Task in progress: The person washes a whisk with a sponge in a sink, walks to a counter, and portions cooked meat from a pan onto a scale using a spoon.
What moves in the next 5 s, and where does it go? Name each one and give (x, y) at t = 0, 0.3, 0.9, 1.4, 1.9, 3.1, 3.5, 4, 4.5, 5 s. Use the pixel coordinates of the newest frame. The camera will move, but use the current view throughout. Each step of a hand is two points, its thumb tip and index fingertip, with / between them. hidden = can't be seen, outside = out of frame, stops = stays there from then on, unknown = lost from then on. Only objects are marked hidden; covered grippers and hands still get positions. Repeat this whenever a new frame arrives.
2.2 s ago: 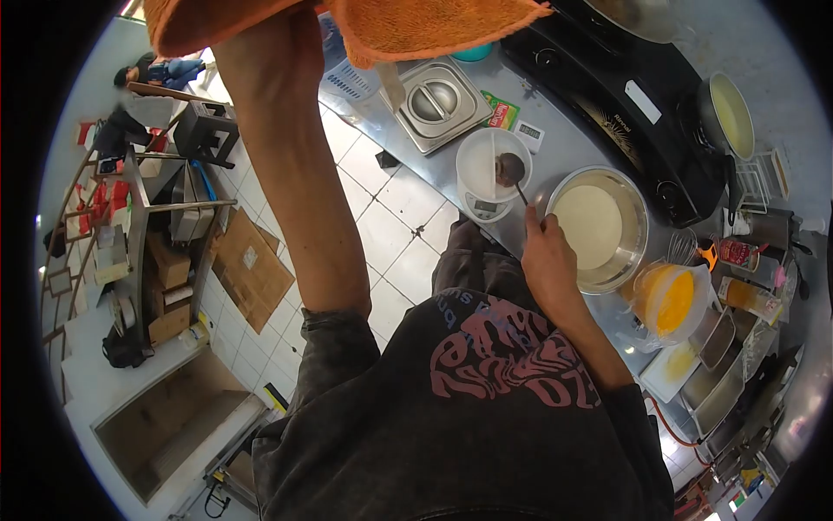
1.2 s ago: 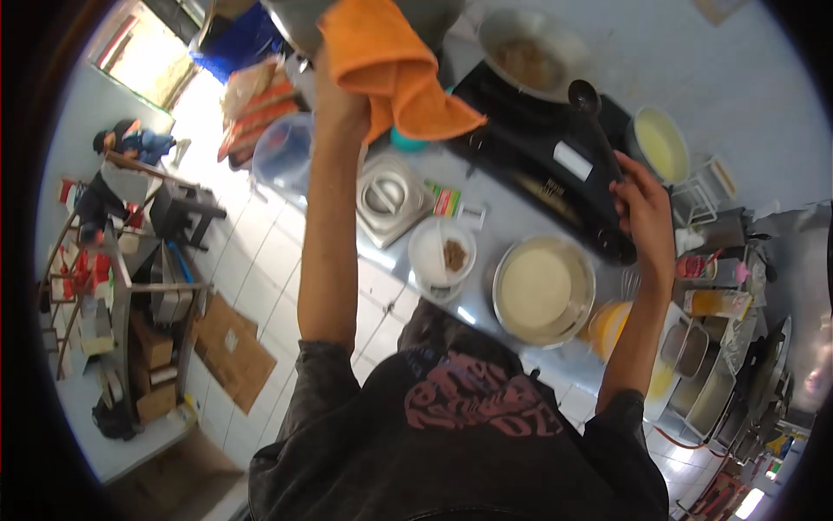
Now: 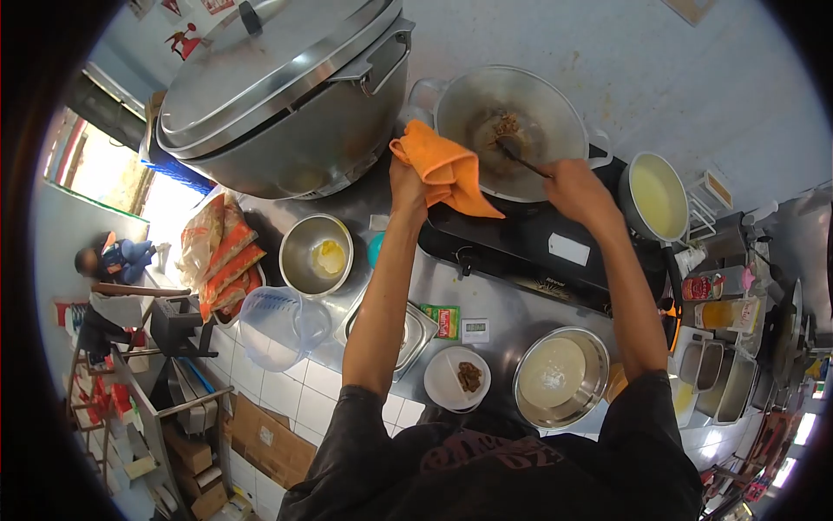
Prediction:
orange cloth: (442, 167) (451, 170) (450, 171) (452, 171) (450, 173) (418, 271) (418, 278) (424, 285) (428, 290) (431, 296)
black long-handled spoon: (527, 162) (533, 157) (566, 154) (490, 159) (496, 125) (497, 408) (496, 410) (513, 415) (530, 396) (491, 407)
left hand: (431, 146)/(423, 138) (436, 146)/(424, 139) (449, 156)/(433, 144) (452, 154)/(436, 141) (450, 158)/(423, 142) (365, 228)/(365, 209) (360, 232)/(364, 213) (371, 231)/(378, 214) (380, 234)/(384, 219) (386, 248)/(381, 227)
right hand: (552, 183)/(543, 173) (561, 170)/(553, 160) (581, 169)/(577, 161) (504, 173)/(495, 179) (519, 148)/(505, 132) (520, 429)/(511, 409) (512, 442)/(511, 418) (540, 438)/(531, 417) (557, 427)/(547, 404) (512, 432)/(508, 411)

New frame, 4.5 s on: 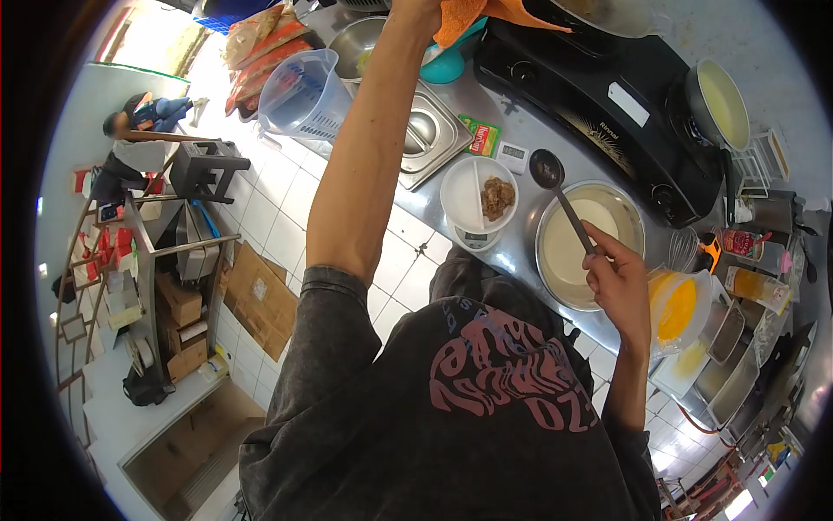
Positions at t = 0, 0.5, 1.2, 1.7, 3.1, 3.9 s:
orange cloth: (484, 14) (485, 20) (350, 270) (427, 248) (408, 257) (408, 257)
black long-handled spoon: (568, 208) (514, 219) (511, 212) (506, 207) (552, 206) (518, 215)
left hand: outside outside (319, 255)/(304, 240) (427, 227)/(420, 217) (386, 229)/(390, 221) (388, 228)/(388, 222)
right hand: (591, 264)/(584, 231) (531, 262)/(532, 234) (525, 263)/(528, 229) (522, 256)/(522, 221) (587, 252)/(570, 223) (547, 249)/(536, 226)

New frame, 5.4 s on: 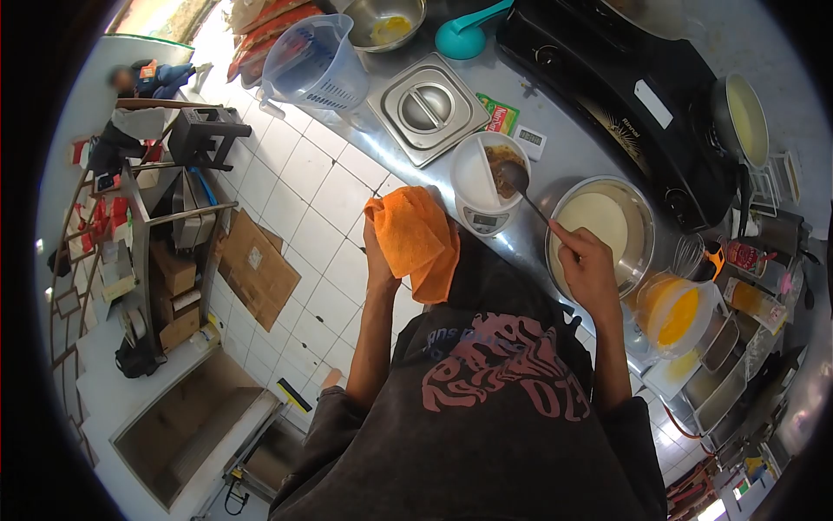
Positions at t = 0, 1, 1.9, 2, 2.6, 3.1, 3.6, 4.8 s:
orange cloth: (416, 240) (422, 238) (436, 232) (435, 232) (429, 233) (426, 233) (422, 232) (430, 235)
black long-handled spoon: (534, 206) (535, 207) (529, 196) (539, 198) (576, 197) (714, 72) (638, 40) (524, 185)
left hand: (397, 209)/(398, 203) (409, 209)/(408, 199) (440, 203)/(437, 192) (433, 203)/(434, 193) (414, 200)/(424, 194) (399, 196)/(418, 194) (410, 200)/(417, 191) (435, 202)/(431, 180)
right hand: (566, 249)/(555, 224) (562, 247)/(554, 222) (556, 231)/(546, 207) (568, 233)/(556, 208) (607, 242)/(593, 212) (736, 143)/(726, 110) (679, 109)/(666, 76) (555, 219)/(542, 194)

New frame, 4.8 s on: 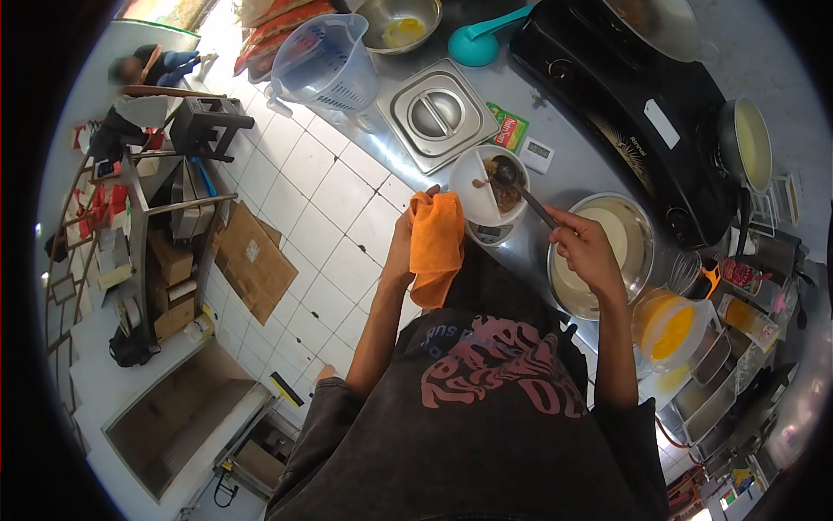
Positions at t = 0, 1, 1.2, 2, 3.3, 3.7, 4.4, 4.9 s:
orange cloth: (436, 245) (427, 250) (427, 251) (443, 255) (451, 264) (451, 269) (463, 259) (453, 245)
black long-handled spoon: (531, 201) (686, 57) (621, 106) (483, 216) (490, 222) (494, 216) (547, 200) (481, 174)
left hand: (443, 213)/(439, 190) (418, 216)/(423, 197) (425, 219)/(430, 200) (459, 228)/(459, 206) (440, 224)/(467, 215) (449, 236)/(460, 220) (485, 255)/(485, 212) (474, 240)/(470, 192)
right hand: (560, 236)/(548, 210) (703, 96)/(702, 70) (662, 169)/(648, 130) (509, 267)/(506, 232) (497, 280)/(494, 242) (514, 278)/(515, 240) (564, 262)/(555, 238) (507, 225)/(507, 217)

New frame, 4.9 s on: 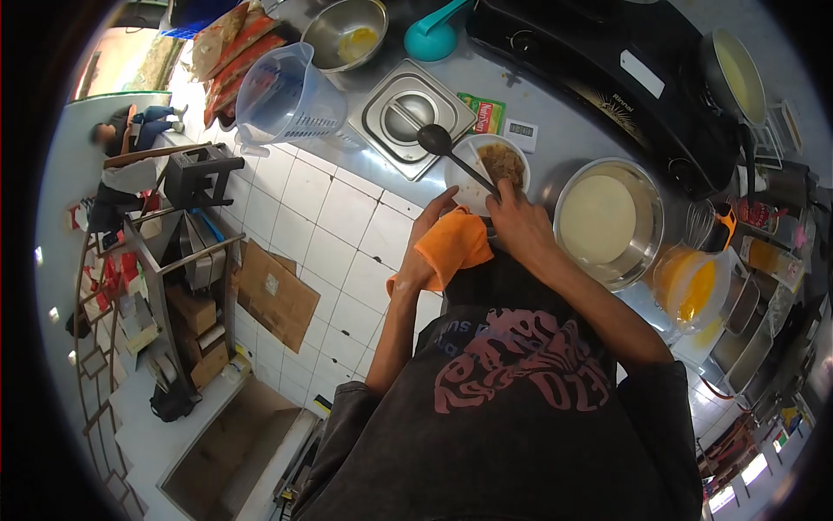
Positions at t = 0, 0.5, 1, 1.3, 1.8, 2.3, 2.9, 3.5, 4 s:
orange cloth: (452, 247) (453, 247) (423, 260) (418, 259) (423, 257) (419, 251) (406, 242) (404, 414) (380, 475)
black long-handled spoon: (467, 168) (494, 138) (577, 110) (683, 64) outside (639, 7) (639, 7) hidden hidden
round white divided plastic container: (487, 173) (484, 173) (487, 173) (487, 173) (487, 173) (487, 173) (490, 232) (430, 413) (382, 469)
left hand: (471, 238)/(457, 190) (473, 236)/(456, 190) (462, 263)/(435, 206) (451, 257)/(442, 231) (434, 263)/(421, 223) (436, 231)/(431, 199) (439, 245)/(446, 218) (401, 419)/(407, 422) (369, 473)/(376, 475)
right hand: (503, 215)/(502, 206) (522, 204)/(519, 185) (573, 184)/(584, 162) (694, 121)/(708, 113) (654, 1)/outside (511, 219)/(540, 191) (526, 266)/(532, 256) (403, 429)/(413, 424) (329, 434)/(331, 420)

